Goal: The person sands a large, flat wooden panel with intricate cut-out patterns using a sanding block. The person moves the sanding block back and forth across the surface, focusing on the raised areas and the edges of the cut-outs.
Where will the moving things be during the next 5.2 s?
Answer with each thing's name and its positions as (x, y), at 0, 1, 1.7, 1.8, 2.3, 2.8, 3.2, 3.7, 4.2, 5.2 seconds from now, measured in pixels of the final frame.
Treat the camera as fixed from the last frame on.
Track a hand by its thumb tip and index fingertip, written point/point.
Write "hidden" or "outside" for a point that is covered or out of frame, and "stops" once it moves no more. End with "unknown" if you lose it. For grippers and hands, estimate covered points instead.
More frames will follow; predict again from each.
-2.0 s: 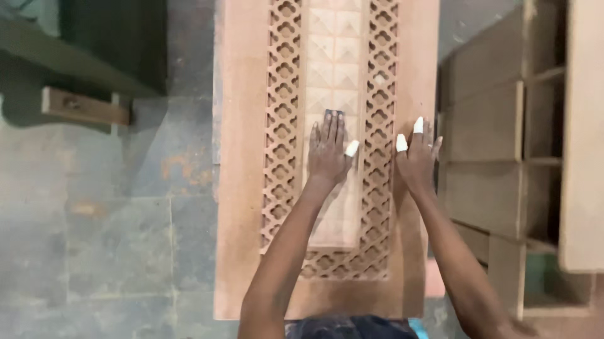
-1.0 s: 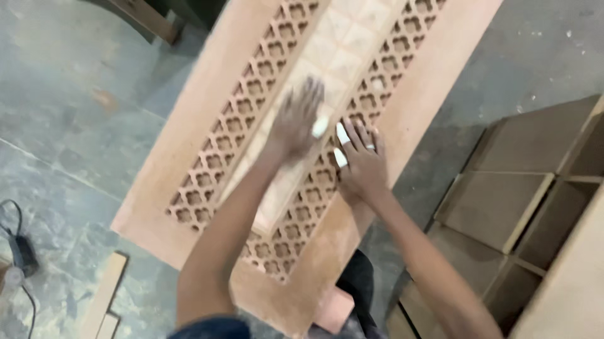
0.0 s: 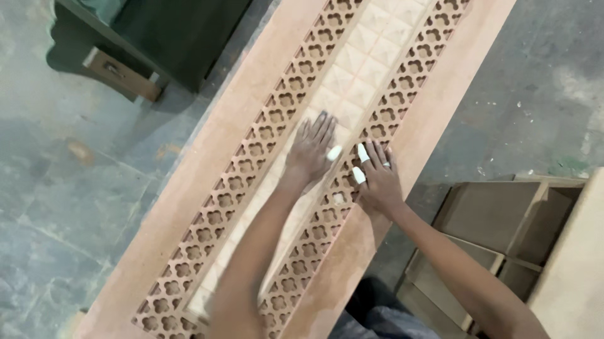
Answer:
dark gray sandpaper pad: (327, 119) (361, 71) outside outside (402, 1) (394, 8) (371, 41) (381, 74) (368, 79) (325, 148)
left hand: (332, 149)/(332, 118) (372, 103)/(368, 70) (425, 10)/outside outside (430, 16)/(406, 1) (425, 23)/(400, 8) (410, 60)/(378, 40) (398, 86)/(365, 74) (394, 125)/(365, 120) (360, 176)/(331, 173)
right hand: (355, 172)/(358, 152) (417, 89)/(428, 65) (412, 86)/(426, 59) (411, 85)/(427, 58) (456, 63)/(463, 38) (465, 57)/(469, 30) (444, 33)/(440, 10) (439, 27)/(432, 7) (384, 96)/(376, 68) (334, 166)/(315, 167)

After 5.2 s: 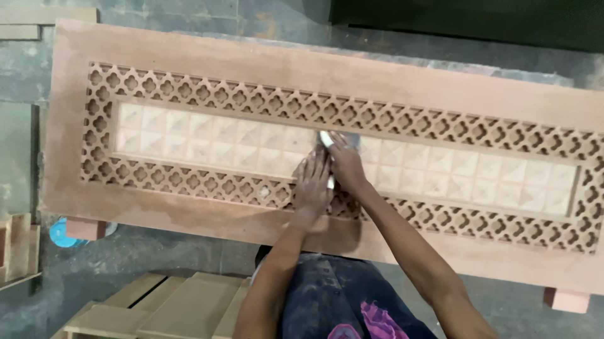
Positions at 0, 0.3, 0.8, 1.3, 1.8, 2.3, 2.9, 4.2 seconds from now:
dark gray sandpaper pad: (345, 141) (350, 136) (321, 135) (293, 128) (253, 120) (227, 146) (209, 155) (124, 141)
left hand: (330, 182)/(325, 155) (297, 177)/(292, 151) (245, 162)/(239, 137) (245, 164)/(238, 137) (219, 166)/(220, 140) (168, 153)/(167, 137) (156, 162)/(152, 152) (104, 165)/(94, 151)
right hand: (332, 155)/(325, 138) (339, 148)/(337, 130) (307, 144)/(306, 136) (290, 141)/(287, 134) (245, 131)/(243, 125) (223, 162)/(215, 146) (199, 183)/(196, 158) (130, 165)/(112, 146)

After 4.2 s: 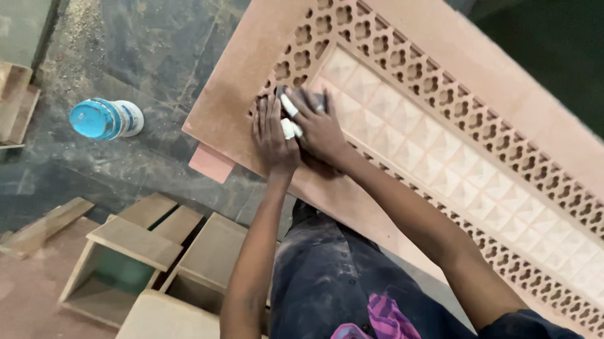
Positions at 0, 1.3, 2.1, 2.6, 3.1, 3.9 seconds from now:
dark gray sandpaper pad: (307, 100) (313, 130) (289, 111) (275, 99) (283, 105) (279, 129)
left hand: (290, 124)/(277, 99) (278, 134)/(271, 113) (326, 118)/(288, 103) (316, 108)/(276, 98) (323, 113)/(285, 104) (301, 147)/(282, 126)
right hand: (298, 129)/(289, 99) (317, 163)/(315, 134) (354, 115)/(364, 88) (355, 115)/(364, 89) (357, 117)/(365, 92) (345, 124)/(355, 98)

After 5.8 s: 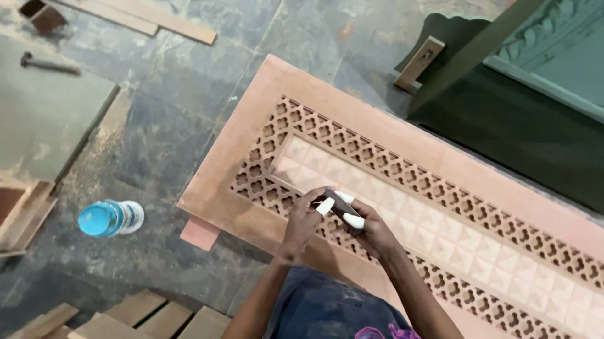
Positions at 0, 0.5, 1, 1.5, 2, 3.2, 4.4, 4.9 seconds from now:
dark gray sandpaper pad: (342, 208) (322, 120) (310, 93) (298, 94) (311, 118) (300, 121) (302, 127) (302, 116)
left hand: (326, 203)/(330, 187) (273, 151)/(253, 140) (276, 143)/(257, 131) stops
right hand: (347, 214)/(337, 199) (333, 142)/(316, 121) (315, 113)/(305, 99) (294, 126)/(298, 102) (293, 138)/(301, 112) (284, 140)/(296, 116) (287, 148)/(293, 124) (289, 144)/(297, 121)

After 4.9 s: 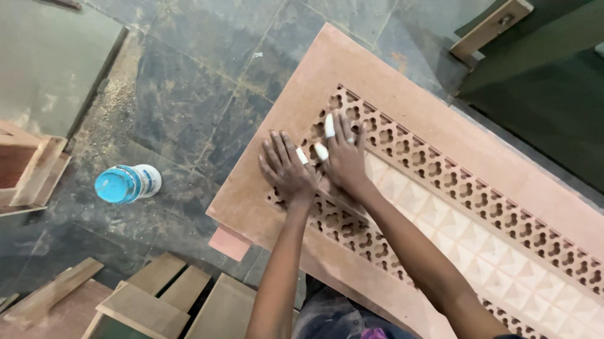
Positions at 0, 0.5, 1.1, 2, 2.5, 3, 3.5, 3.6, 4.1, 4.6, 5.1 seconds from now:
dark gray sandpaper pad: (337, 118) (347, 157) (362, 164) (314, 145) (319, 163) (317, 150) (309, 144) (315, 145) (336, 161) (341, 176) (337, 167)
left hand: (302, 155)/(281, 134) (302, 153)/(284, 131) (302, 156)/(284, 136) (297, 161)/(280, 144) (298, 164)/(280, 145) (298, 173)/(290, 149) (295, 173)/(289, 149) (296, 175)/(288, 149) (298, 176)/(287, 149) (296, 174)/(287, 149) (294, 172)/(287, 150)
right hand: (317, 151)/(331, 123) (335, 173)/(352, 147) (373, 155)/(360, 148) (324, 166)/(315, 143) (327, 198)/(308, 172) (308, 180)/(309, 155) (305, 176)/(305, 150) (308, 178)/(309, 152) (324, 185)/(329, 160) (344, 196)/(339, 173) (338, 170)/(334, 164)

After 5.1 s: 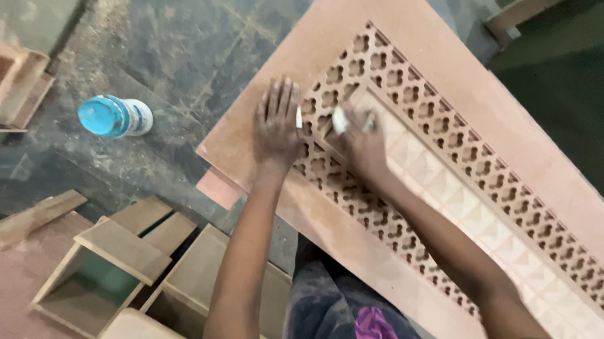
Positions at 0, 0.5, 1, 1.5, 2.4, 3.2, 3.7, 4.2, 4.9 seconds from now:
dark gray sandpaper pad: (346, 115) (359, 101) (346, 119) (323, 144) (408, 98) (375, 87) (449, 154) (393, 119) (418, 137)
left hand: (298, 110)/(294, 82) (298, 115)/(294, 86) (298, 114)/(294, 86) (298, 116)/(290, 86) (315, 103)/(312, 61) (336, 88)/(352, 62) (356, 107)/(387, 88) (356, 107)/(384, 86) (350, 108)/(384, 86)
right hand: (348, 119)/(343, 111) (347, 126)/(341, 111) (325, 172)/(331, 134) (326, 158)/(316, 143) (381, 94)/(381, 90) (365, 97)/(373, 103) (419, 149)/(425, 137) (376, 119)/(375, 128) (400, 153)/(422, 140)

